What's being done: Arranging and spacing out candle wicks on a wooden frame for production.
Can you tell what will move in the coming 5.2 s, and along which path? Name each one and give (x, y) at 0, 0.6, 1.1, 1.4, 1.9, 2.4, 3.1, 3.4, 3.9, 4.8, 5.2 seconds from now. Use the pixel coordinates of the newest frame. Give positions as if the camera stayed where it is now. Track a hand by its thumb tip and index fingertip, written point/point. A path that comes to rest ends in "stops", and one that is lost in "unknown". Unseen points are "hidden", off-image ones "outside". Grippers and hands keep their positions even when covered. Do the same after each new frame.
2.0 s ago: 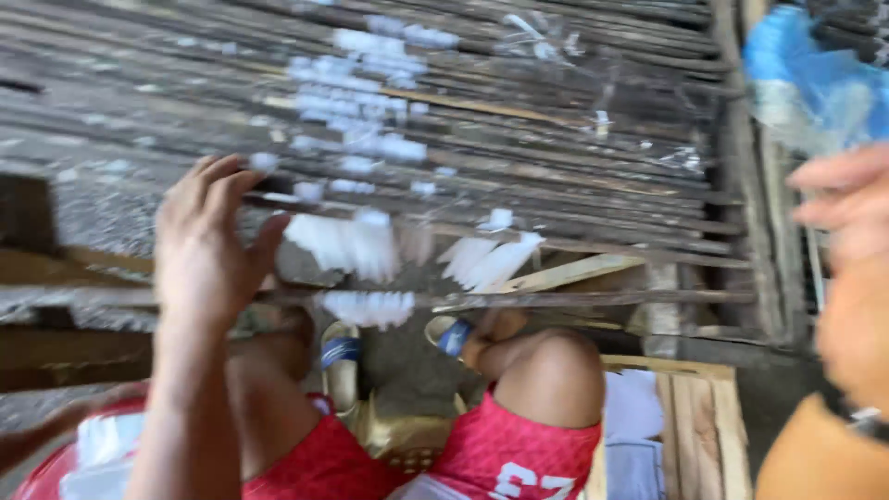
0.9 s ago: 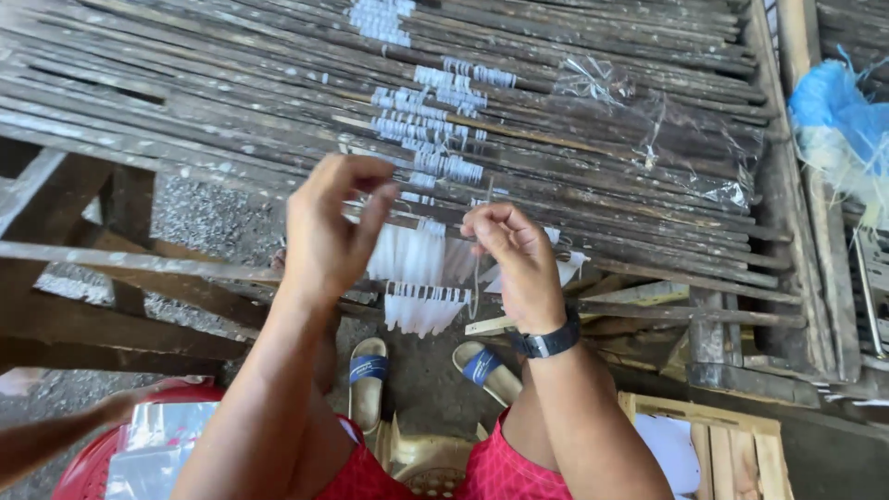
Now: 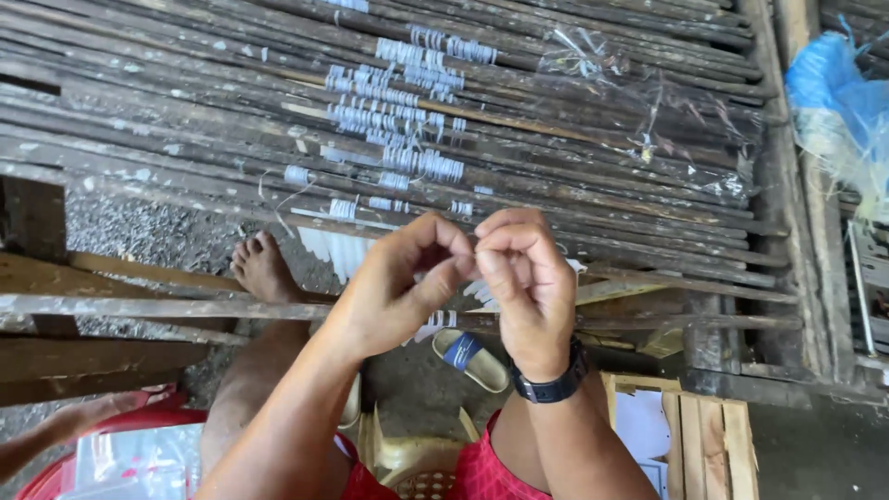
thin tying string: (475, 254) (381, 234) (371, 224) (358, 226) (362, 222) (362, 215) (358, 218) (361, 220) (374, 231) (366, 229) (365, 230)
left hand: (462, 266)/(472, 262) (335, 218)/(335, 227) (335, 219)/(334, 215) (330, 217)/(334, 213) (327, 215)/(332, 212) (326, 214)/(332, 213) (327, 212)/(333, 211) (334, 215)/(339, 215) (347, 227)/(347, 223) (346, 239)/(346, 239) (345, 240)/(343, 242)
right hand: (489, 251)/(486, 252) (439, 256)/(432, 242) (421, 258)/(406, 242) (396, 260)/(380, 257) (401, 246)/(397, 247) (392, 259)/(402, 256) (384, 255)/(398, 255) (381, 264)/(398, 258) (394, 246)/(411, 246) (389, 247)/(397, 244) (393, 249)/(396, 247)

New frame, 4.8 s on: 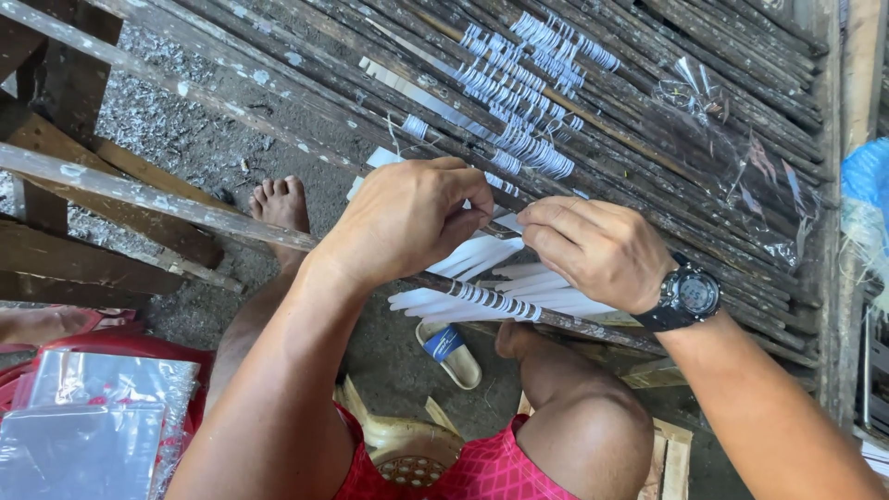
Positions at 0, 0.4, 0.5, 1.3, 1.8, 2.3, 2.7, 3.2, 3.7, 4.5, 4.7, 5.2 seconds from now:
left hand: (477, 216)/(477, 216) (475, 216)/(472, 218) (476, 216)/(471, 218) (485, 205)/(474, 207) (487, 197)/(478, 200) (480, 210)/(473, 211) (480, 206)/(480, 205) (480, 206)/(482, 207) (477, 213)/(474, 212) stops

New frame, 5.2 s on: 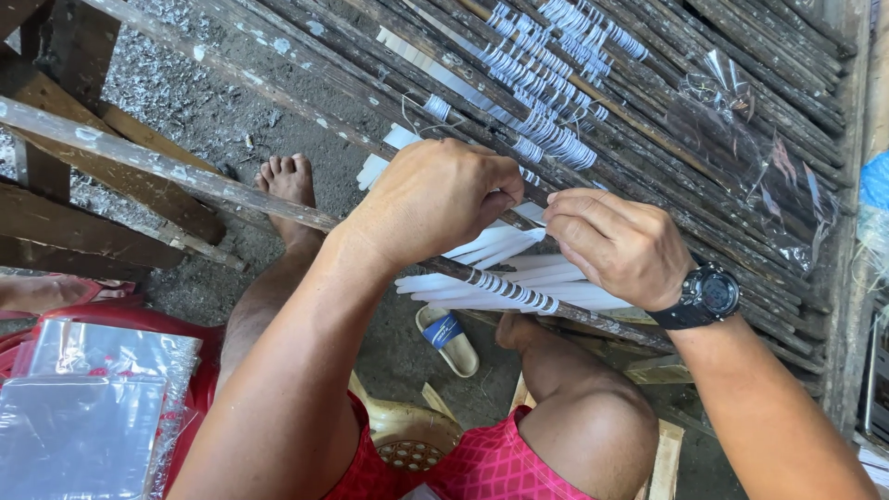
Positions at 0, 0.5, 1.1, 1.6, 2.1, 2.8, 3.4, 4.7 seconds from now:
thin tying string: (533, 200) (535, 201) (539, 202) (543, 205) (539, 215) (528, 206) (536, 214) (578, 193)
bunch of white candles: (506, 243) (506, 243) (509, 244) (513, 246) (523, 241) (517, 243) (521, 244) (560, 241)
left hand: (505, 198)/(507, 199) (511, 195)/(511, 192) (515, 205)/(515, 202) (520, 209)/(520, 206) (522, 212)/(525, 208) (491, 182)/(475, 196) (505, 184)/(492, 190) (588, 197)/(585, 170)
right hand: (549, 226)/(549, 227) (549, 225)/(546, 225) (551, 224)/(549, 226) (550, 226)/(551, 226) (545, 222)/(551, 227) (567, 231)/(570, 234) (567, 226)/(576, 243) (578, 208)/(566, 205)

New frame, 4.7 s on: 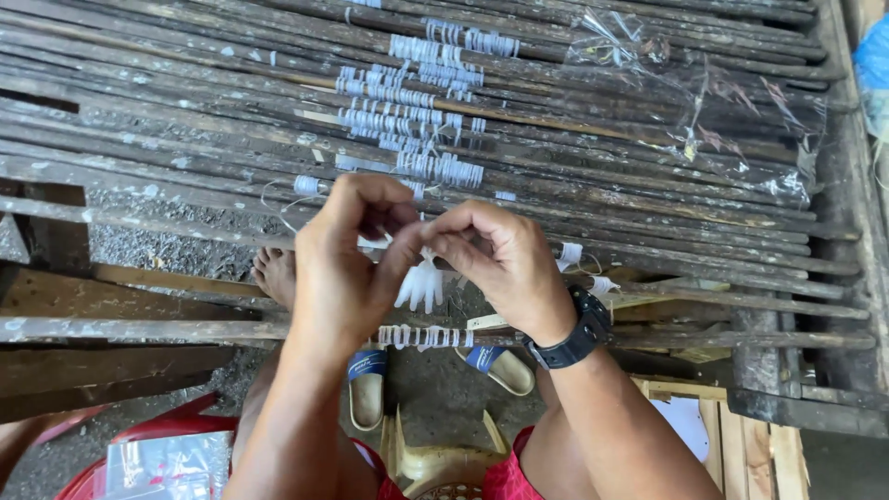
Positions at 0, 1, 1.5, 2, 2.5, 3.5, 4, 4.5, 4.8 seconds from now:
thin tying string: (424, 229) (453, 233) (453, 228) (468, 232) (466, 261) (452, 260) (455, 252) (462, 245) (462, 255)
bunch of white candles: (421, 282) (434, 286) (427, 269) (459, 282) (456, 285) (451, 289) (448, 285) (457, 282) (457, 284)
left hand: (431, 231)/(408, 210) (440, 247)/(435, 254) (457, 247)/(441, 227) (453, 242)/(454, 244) (465, 285)/(462, 286) (433, 270)/(437, 267) (436, 250)/(446, 244) (448, 246)/(451, 245) (441, 244)/(453, 248)
right hand: (432, 242)/(429, 240) (465, 214)/(458, 214) (468, 217)/(467, 226) (483, 235)/(488, 241) (469, 256)/(450, 281) (462, 254)/(458, 260) (472, 247)/(465, 260) (476, 245)/(468, 259) (479, 242)/(469, 251)

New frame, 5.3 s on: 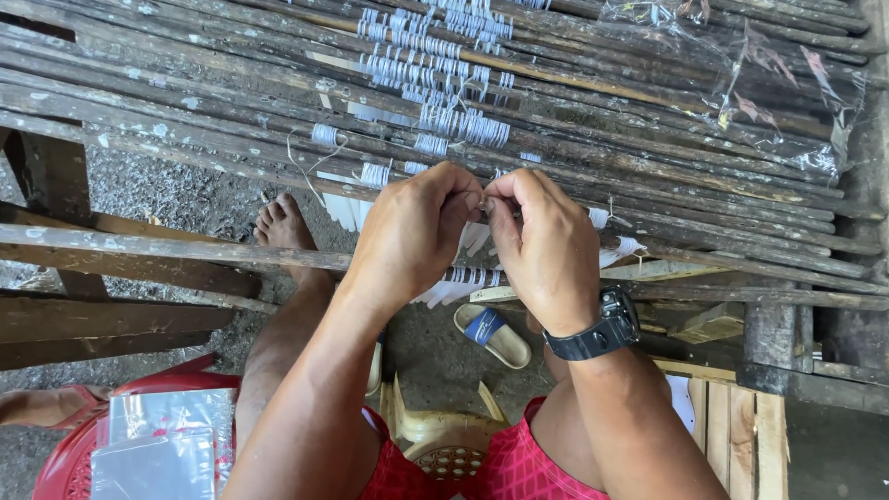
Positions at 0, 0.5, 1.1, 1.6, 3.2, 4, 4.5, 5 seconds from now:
thin tying string: (483, 203) (484, 201) (481, 198) (487, 203) (472, 203) (476, 203) (479, 199) (465, 206)
bunch of white candles: (475, 237) (473, 237) (471, 235) (476, 237) (445, 242) stops
left hand: (462, 198)/(475, 203) (456, 192)/(470, 201) (455, 190)/(468, 195) (466, 197)/(473, 199) (273, 245)/(229, 231) (262, 221)/(261, 203) (290, 359)/(316, 323) (446, 207)/(433, 202)
right hand: (496, 200)/(491, 199) (492, 209)/(490, 197) (490, 202)/(486, 199) (496, 203)/(493, 205) (495, 206)/(491, 219) (502, 202)/(495, 217) (501, 199)/(498, 207) (490, 203)/(483, 196)

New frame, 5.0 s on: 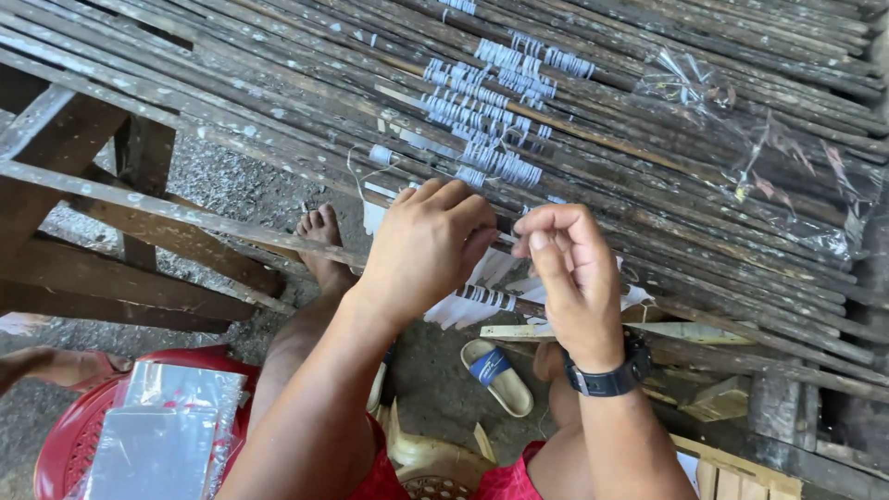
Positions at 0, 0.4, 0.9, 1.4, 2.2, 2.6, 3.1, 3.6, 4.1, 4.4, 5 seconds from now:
left hand: (495, 234)/(483, 228) (493, 245)/(499, 246) (488, 244)/(486, 252) (395, 202)/(392, 207) (462, 257)/(454, 242) (518, 263)/(511, 236) (413, 184)/(404, 182) (522, 241)/(522, 192) (473, 214)/(468, 217) (451, 188)/(450, 196) (473, 168)/(466, 173)
right hand: (536, 234)/(530, 228) (508, 238)/(502, 223) (517, 234)/(509, 227) (758, 284)/(758, 270) (681, 318)/(686, 304) (670, 313)/(676, 303) (680, 302)/(678, 301) (698, 312)/(683, 305) (643, 349)/(683, 314) (635, 341)/(671, 305) outside

